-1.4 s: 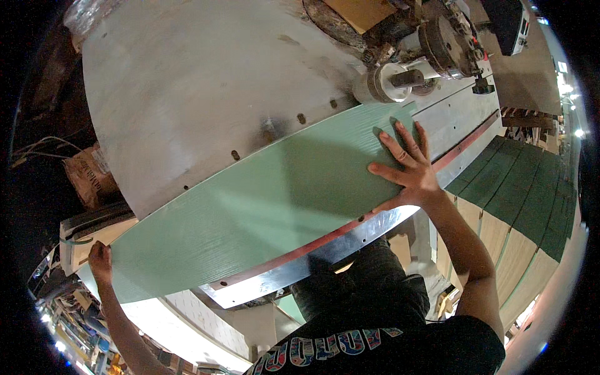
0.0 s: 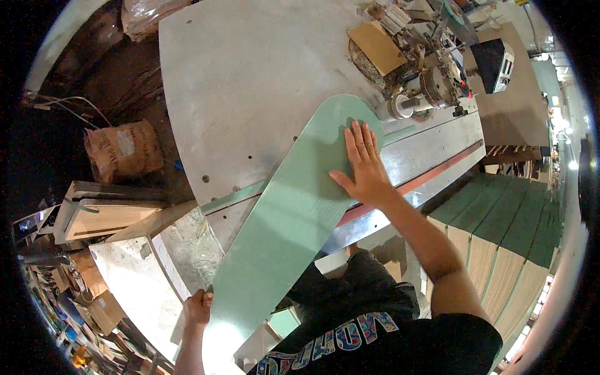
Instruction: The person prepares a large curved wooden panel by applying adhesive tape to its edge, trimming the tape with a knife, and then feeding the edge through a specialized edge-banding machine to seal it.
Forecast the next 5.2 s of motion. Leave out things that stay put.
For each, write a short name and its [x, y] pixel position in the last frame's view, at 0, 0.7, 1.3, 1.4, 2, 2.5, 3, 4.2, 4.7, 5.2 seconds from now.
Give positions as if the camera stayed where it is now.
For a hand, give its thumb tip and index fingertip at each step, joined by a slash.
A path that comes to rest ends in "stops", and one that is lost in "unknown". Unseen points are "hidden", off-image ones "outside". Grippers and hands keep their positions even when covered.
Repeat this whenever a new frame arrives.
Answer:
long green panel with rounded end: [286, 220] [318, 223] [371, 239] [373, 244] [396, 233] [412, 208] [400, 166] [355, 148] [355, 152] [353, 155]
left hand: [208, 292]/[204, 301] [279, 290]/[275, 296] [353, 265]/[343, 270] [353, 261]/[345, 267] [363, 223]/[352, 230] [370, 191]/[356, 195] [393, 166]/[360, 203] [359, 146]/[313, 168] [384, 158]/[348, 161] [387, 162]/[357, 162]
right hand: [333, 173]/[351, 130] [353, 147]/[360, 118] [397, 219]/[401, 196] [401, 220]/[405, 198] [437, 271]/[433, 252] [460, 240]/[462, 228] [477, 204]/[468, 202] [469, 185]/[460, 182] [456, 177]/[449, 175] [441, 186]/[457, 169]

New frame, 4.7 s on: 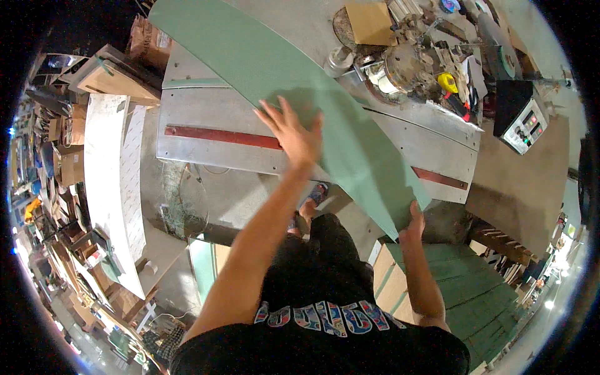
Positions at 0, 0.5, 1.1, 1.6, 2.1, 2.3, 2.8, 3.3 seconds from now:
long green panel with rounded end: [305, 105] [295, 102] [278, 94] [270, 84] [256, 81] [248, 83] [236, 99] [215, 102]
left hand: [322, 117]/[280, 98] [326, 125]/[288, 103] [301, 106]/[259, 86] [277, 93]/[235, 80] [228, 73]/[190, 71] [187, 61]/[156, 67] [129, 87]/[137, 91] [118, 106]/[126, 104]
right hand: [415, 202]/[411, 198] [387, 195]/[417, 191] [351, 206]/[385, 184] [342, 188]/[381, 166] [325, 170]/[362, 150] [322, 167]/[358, 144] [308, 158]/[342, 128] [293, 152]/[318, 117]

